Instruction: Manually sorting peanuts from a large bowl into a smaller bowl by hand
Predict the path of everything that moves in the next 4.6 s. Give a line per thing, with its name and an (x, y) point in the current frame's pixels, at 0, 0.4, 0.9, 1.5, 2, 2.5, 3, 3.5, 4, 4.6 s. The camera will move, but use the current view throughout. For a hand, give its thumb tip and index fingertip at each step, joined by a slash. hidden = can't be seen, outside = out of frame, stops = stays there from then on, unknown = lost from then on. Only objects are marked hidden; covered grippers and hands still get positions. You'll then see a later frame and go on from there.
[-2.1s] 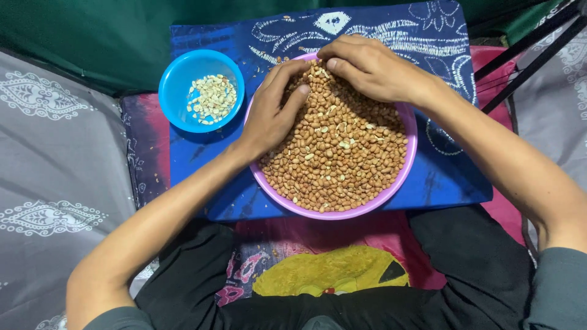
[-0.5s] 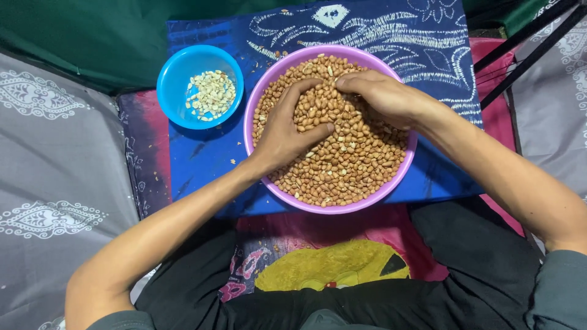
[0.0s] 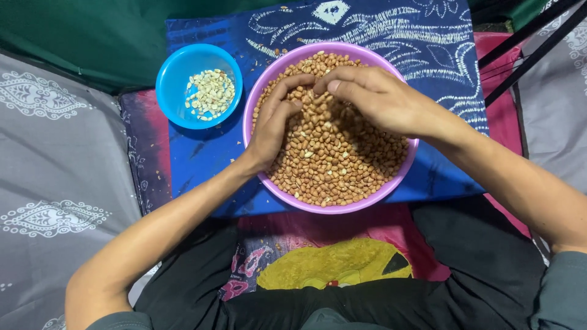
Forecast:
left hand: (301, 101)/(315, 73) (301, 107)/(316, 95) (338, 135)/(312, 80) (294, 124)/(308, 87) (326, 143)/(298, 90) (313, 128)/(308, 88) (318, 123)/(309, 85) (315, 124)/(316, 91) (286, 102)/(300, 80) (234, 194)/(233, 172)
right hand: (334, 87)/(315, 98) (373, 89)/(360, 83) (353, 92)/(342, 103) (342, 101)/(322, 105) (355, 68)/(342, 56) (343, 77)/(332, 94) (346, 102)/(323, 108) (350, 140)/(338, 127) (320, 134)/(312, 115) (351, 114)/(345, 104)

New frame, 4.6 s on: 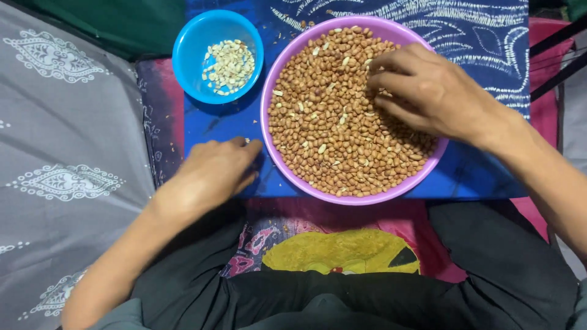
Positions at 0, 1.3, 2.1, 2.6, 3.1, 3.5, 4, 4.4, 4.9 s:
pale split peanut: hidden hidden (361, 58) (361, 58) (354, 58) (349, 59) (360, 66) (359, 66) (351, 64)
left hand: (247, 174)/(247, 152) (356, 131)/(345, 74) (344, 105)/(342, 62) (336, 99)/(333, 64) (341, 73)/(347, 57) (345, 68)/(345, 56) (350, 81)/(355, 70) (349, 76)/(356, 68) (344, 72)/(351, 67)
right hand: (380, 99)/(374, 88) (369, 101)/(364, 65) (386, 68)/(384, 61) (396, 48)/(383, 43) (364, 69)/(361, 60) (373, 66)/(373, 65) (361, 87)/(356, 64) (358, 80)/(355, 66) (351, 75)/(349, 64)

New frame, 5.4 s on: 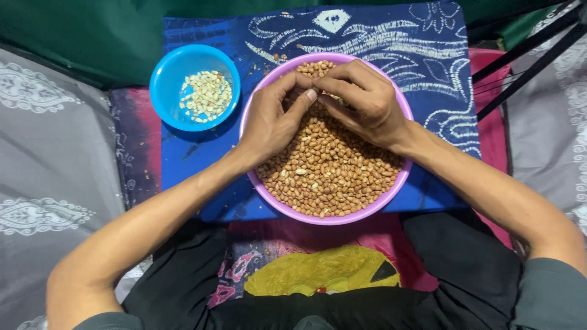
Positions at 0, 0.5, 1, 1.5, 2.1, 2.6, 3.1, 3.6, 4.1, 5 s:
pale split peanut: (315, 90) (313, 88) (299, 78) hidden hidden hidden hidden hidden hidden hidden
left hand: (313, 95)/(319, 89) (313, 95)/(318, 92) (302, 85)/(302, 86) (198, 88)/(202, 80) (209, 91)/(217, 76) (339, 87)/(341, 83) (337, 88)/(338, 79) (274, 70)/(277, 60) (207, 98)/(209, 84) (286, 70)/(292, 63)
right hand: (320, 98)/(314, 87) (321, 98)/(318, 85) (327, 97)/(327, 90) (364, 79)/(354, 72) (356, 85)/(351, 72) (351, 92)/(347, 83) (347, 90)/(342, 84) (362, 76)/(357, 72) (373, 67)/(370, 67) (372, 68)/(369, 70)

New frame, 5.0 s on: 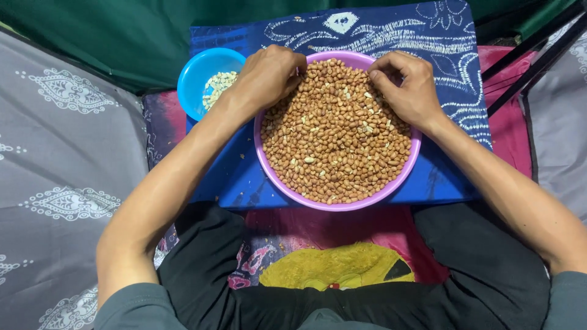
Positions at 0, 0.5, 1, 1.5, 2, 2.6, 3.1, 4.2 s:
left hand: (295, 78)/(300, 71) (295, 78)/(300, 70) (216, 85)/(214, 81) (207, 94)/(208, 86) (223, 93)/(227, 77) (218, 78)/(217, 60) (257, 107)/(235, 53) (325, 96)/(325, 91)
right hand: (376, 74)/(373, 76) (375, 74)/(374, 75) (374, 75)/(372, 75) (372, 76)/(369, 76) (373, 76)/(370, 76) (372, 75)/(370, 75) (373, 75)/(371, 74) (353, 98)/(344, 95)

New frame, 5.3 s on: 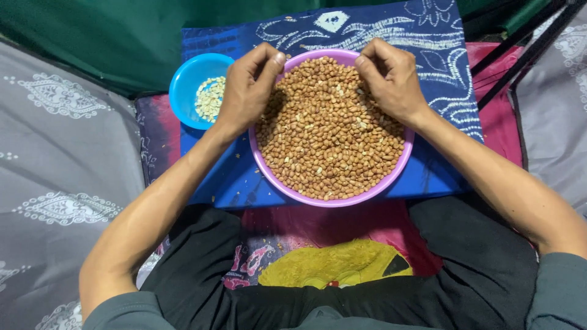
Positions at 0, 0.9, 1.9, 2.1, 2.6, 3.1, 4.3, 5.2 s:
left hand: (282, 58)/(282, 74) (282, 87)/(279, 73) (210, 81)/(210, 80) (214, 75)/(214, 78) (319, 134)/(298, 81) (305, 108)/(306, 80) (300, 109)/(304, 83) (288, 102)/(299, 88)
right hand: (357, 59)/(360, 68) (344, 80)/(340, 75) (373, 76)/(364, 69) (373, 77)/(365, 71) (369, 89)/(368, 92) (335, 88)/(318, 95) (351, 89)/(325, 82) (358, 99)/(353, 90)

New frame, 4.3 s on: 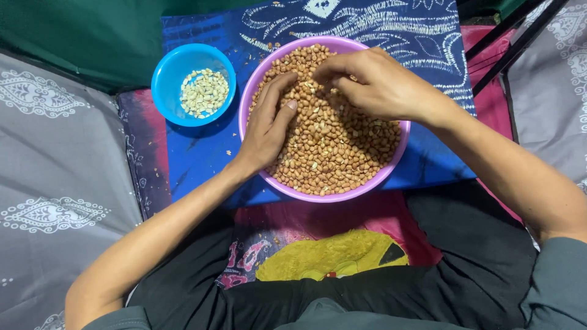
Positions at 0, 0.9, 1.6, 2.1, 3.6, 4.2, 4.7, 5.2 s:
left hand: (292, 105)/(296, 77) (279, 98)/(290, 82) (283, 101)/(288, 93) (265, 81)/(258, 77) (318, 87)/(321, 74) (252, 65)/(259, 56) (189, 51)/(185, 52) (303, 86)/(300, 70)
right hand: (346, 82)/(317, 75) (353, 92)/(348, 82) (352, 84)/(345, 80) (348, 94)/(344, 86) (352, 79)/(351, 67) (338, 105)/(331, 99) (330, 117)/(330, 111) (326, 98)/(328, 92)

